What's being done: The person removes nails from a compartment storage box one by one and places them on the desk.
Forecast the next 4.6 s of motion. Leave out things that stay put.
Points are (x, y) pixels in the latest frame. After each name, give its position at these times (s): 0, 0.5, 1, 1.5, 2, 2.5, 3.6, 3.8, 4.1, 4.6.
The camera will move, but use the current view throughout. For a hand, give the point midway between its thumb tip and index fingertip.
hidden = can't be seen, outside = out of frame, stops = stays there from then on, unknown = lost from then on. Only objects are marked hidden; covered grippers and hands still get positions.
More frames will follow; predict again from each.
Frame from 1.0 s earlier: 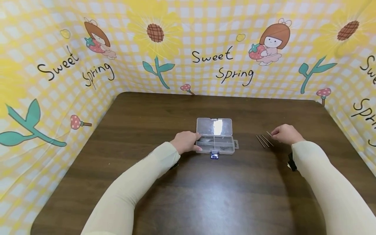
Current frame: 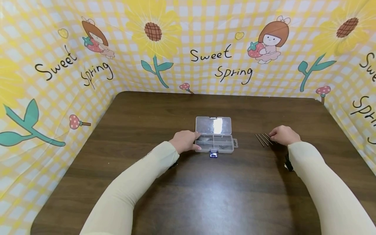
right hand: (262, 137) (261, 134) (248, 128) (214, 131) (198, 137) (196, 139) (196, 143) (196, 143) (199, 142) (202, 142)

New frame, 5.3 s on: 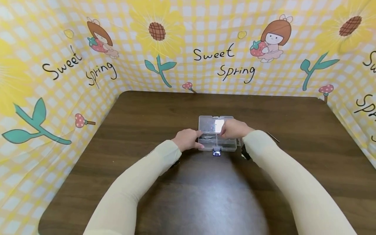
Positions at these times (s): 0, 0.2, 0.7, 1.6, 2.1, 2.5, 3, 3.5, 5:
metal nail: (220, 136) (237, 135) (265, 140) (266, 147) (265, 148) (266, 148) (268, 150) stops
right hand: (215, 137) (231, 135) (259, 142) (260, 149) (259, 150) (259, 149) (244, 136) (212, 132) (202, 139)

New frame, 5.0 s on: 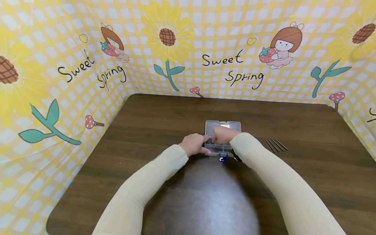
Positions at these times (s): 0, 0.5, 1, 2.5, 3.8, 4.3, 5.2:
metal nail: hidden hidden (213, 142) (227, 139) (280, 152) (278, 155) (277, 156)
right hand: (208, 144) (209, 144) (209, 144) (222, 141) (273, 155) (272, 158) (270, 157)

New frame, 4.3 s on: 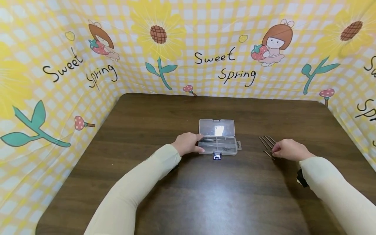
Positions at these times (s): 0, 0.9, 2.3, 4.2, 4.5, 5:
right hand: (265, 155) (263, 154) (225, 138) unknown

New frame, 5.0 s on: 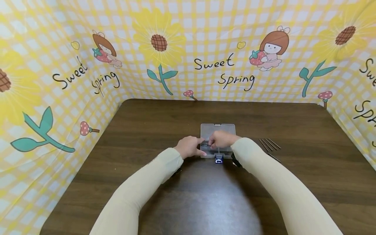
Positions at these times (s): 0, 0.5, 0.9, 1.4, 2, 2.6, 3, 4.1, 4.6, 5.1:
metal nail: hidden (209, 142) (211, 138) (220, 138) (254, 143) (278, 151) (275, 152) (275, 155) (279, 157) (279, 157)
right hand: (204, 148) (206, 145) (208, 141) (218, 139) (247, 143) (272, 151) (270, 154) (268, 155) (260, 148) (230, 138)

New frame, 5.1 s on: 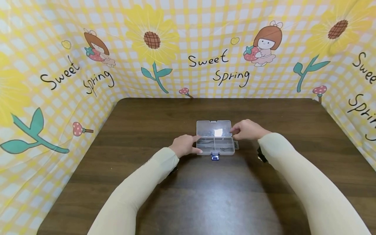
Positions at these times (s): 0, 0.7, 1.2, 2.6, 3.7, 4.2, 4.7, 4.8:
metal nail: hidden hidden hidden hidden (207, 139) (221, 137) (243, 139) (249, 139)
right hand: (225, 135) (198, 141) (199, 143) (198, 145) (203, 141) (217, 139) (239, 141) (244, 142)

